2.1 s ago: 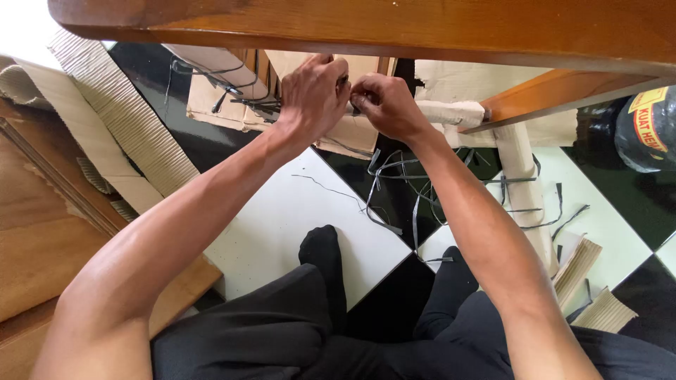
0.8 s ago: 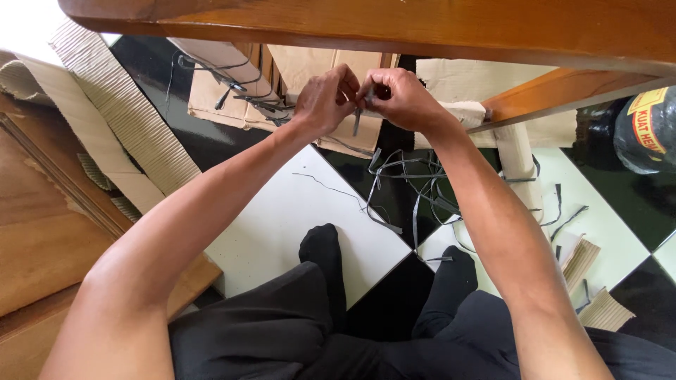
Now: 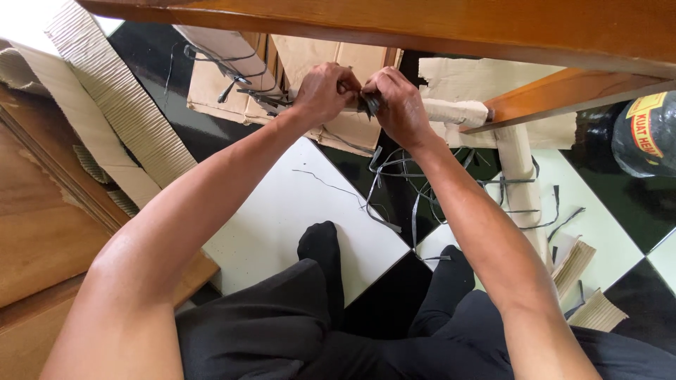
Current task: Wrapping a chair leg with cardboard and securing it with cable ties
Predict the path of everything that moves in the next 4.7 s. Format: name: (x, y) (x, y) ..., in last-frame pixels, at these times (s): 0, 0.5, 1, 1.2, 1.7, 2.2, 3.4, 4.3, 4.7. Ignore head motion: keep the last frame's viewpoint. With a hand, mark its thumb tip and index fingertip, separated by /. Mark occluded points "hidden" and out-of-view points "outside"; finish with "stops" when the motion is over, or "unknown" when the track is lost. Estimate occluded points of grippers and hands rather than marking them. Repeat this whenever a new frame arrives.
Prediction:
black plastic tie string: hidden hidden hidden hidden hidden (406, 153) (312, 138) (317, 114) (332, 74)
left hand: (352, 93)/(355, 91) (359, 98)/(355, 92) (357, 99)/(354, 94) (357, 94)/(356, 90) (333, 86)/(344, 70) (355, 90)/(358, 91) (324, 101)/(317, 92) (316, 78)/(317, 64) (324, 77)/(329, 82)
right hand: (369, 97)/(369, 94) (366, 95)/(368, 94) (375, 109)/(377, 110) (371, 112)/(377, 113) (367, 98)/(389, 101) (417, 158)/(410, 141) (311, 116)/(309, 116) (308, 117)/(302, 118) (308, 119)/(306, 126)

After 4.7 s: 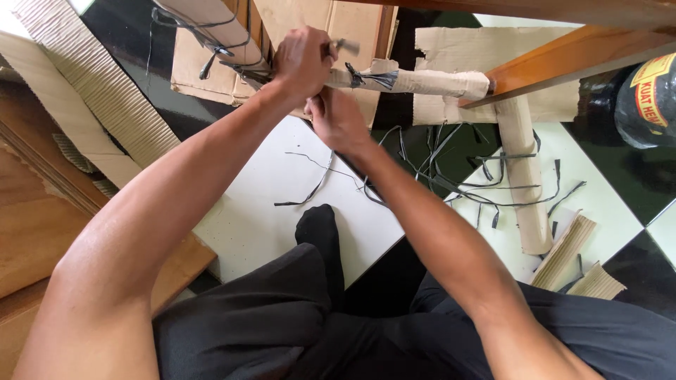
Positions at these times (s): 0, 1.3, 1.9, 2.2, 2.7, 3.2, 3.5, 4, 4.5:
black plastic tie string: (336, 51) hidden (330, 86) (331, 85) (326, 82) (322, 87) (317, 83) (329, 55) (331, 60)
left hand: (327, 55)/(332, 60) (312, 70)/(314, 72) (320, 68)/(322, 62) (321, 67)/(324, 63) (309, 38)/(315, 39) (325, 25)/(326, 4) (313, 44)/(311, 52) (315, 42)/(316, 21) (326, 17)/outside
right hand: (311, 100)/(310, 107) (320, 14)/outside (325, 108)/(329, 86) (314, 100)/(313, 100) (318, 94)/(316, 109) (328, 117)/(326, 113) (321, 98)/(322, 92) (321, 67)/(321, 57) (324, 52)/(327, 57)

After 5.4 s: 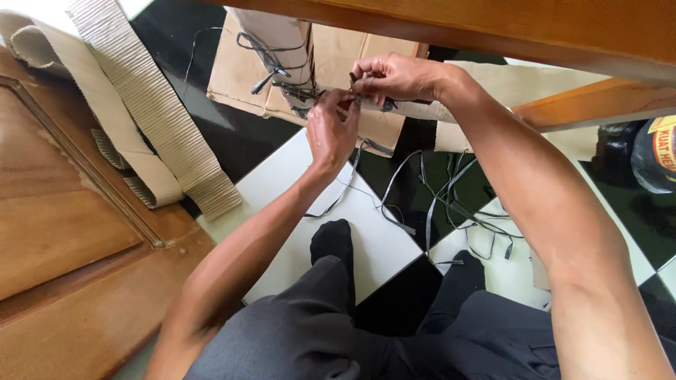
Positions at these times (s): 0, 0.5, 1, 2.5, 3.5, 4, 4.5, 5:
left hand: (354, 107)/(354, 99) (348, 96)/(345, 109) (342, 104)/(344, 106) (353, 116)/(349, 110) (351, 97)/(351, 93) (352, 99)/(348, 95) (352, 96)/(345, 97) (347, 94)/(346, 92)
right hand: (354, 89)/(356, 93) (356, 94)/(354, 83) (358, 89)/(357, 88) (361, 79)/(368, 86) (358, 101)/(363, 102) (354, 95)/(362, 99) (357, 89)/(362, 90) (355, 99)/(355, 99)

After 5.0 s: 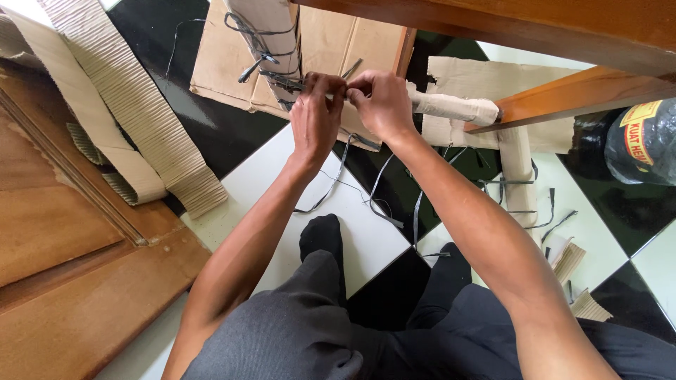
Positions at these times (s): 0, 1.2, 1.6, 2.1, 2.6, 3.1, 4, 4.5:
black plastic tie string: (346, 81) (359, 86) stops
black plastic tie string: (337, 177) (342, 168) (337, 186) (339, 162) (475, 117) (423, 147) (418, 139) (433, 126)
left hand: (340, 89)/(339, 86) (341, 161)/(329, 153) (335, 190)/(331, 187) (326, 164)/(328, 162) (434, 189)/(434, 186) (391, 171)/(391, 167) (408, 126)/(415, 139) (416, 111)/(410, 123)
right hand: (348, 93)/(348, 93) (350, 162)/(341, 153) (347, 173)/(346, 172) (344, 160)/(345, 158) (474, 49)/(476, 47) (441, 92)/(434, 101) (408, 108)/(411, 109) (426, 96)/(420, 97)

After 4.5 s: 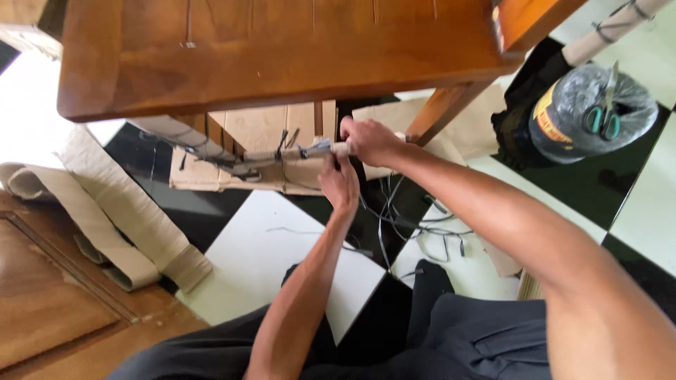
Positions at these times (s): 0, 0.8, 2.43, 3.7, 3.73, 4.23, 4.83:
black plastic tie string: (340, 158) (355, 136) (365, 137) (355, 129) (354, 130) (351, 137) (359, 138)
left hand: (342, 152)/(346, 163) (358, 119)/(347, 121) (362, 133)/(359, 133) (350, 133)/(351, 126) (350, 132)/(353, 124) (349, 132)/(350, 131) (354, 133)/(351, 139)
right hand: (346, 140)/(345, 142) (356, 153)/(349, 159) (355, 143)/(360, 145) (358, 129)/(355, 131) (356, 130)/(354, 133) (355, 135)/(352, 141) (357, 136)/(364, 135)

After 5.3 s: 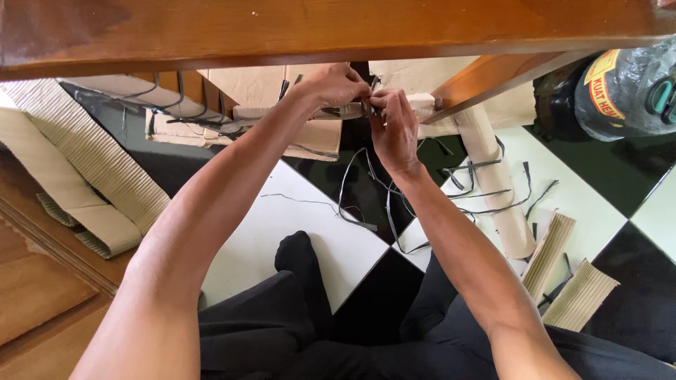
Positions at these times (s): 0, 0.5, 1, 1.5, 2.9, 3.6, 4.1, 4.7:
black plastic tie string: (367, 106) (364, 101) (370, 102) (367, 90) (367, 94) (364, 92) (364, 95) (360, 100)
left hand: (368, 93)/(368, 100) (360, 66)/(357, 68) (364, 86)/(365, 87) (358, 94)/(360, 89) (363, 86)/(357, 86) (352, 91)/(359, 89) stops
right hand: (365, 105)/(375, 104) (360, 125)/(367, 128) (369, 123)/(372, 122) (375, 81)/(379, 84) (370, 96)/(367, 94) (369, 89)/(368, 88) stops

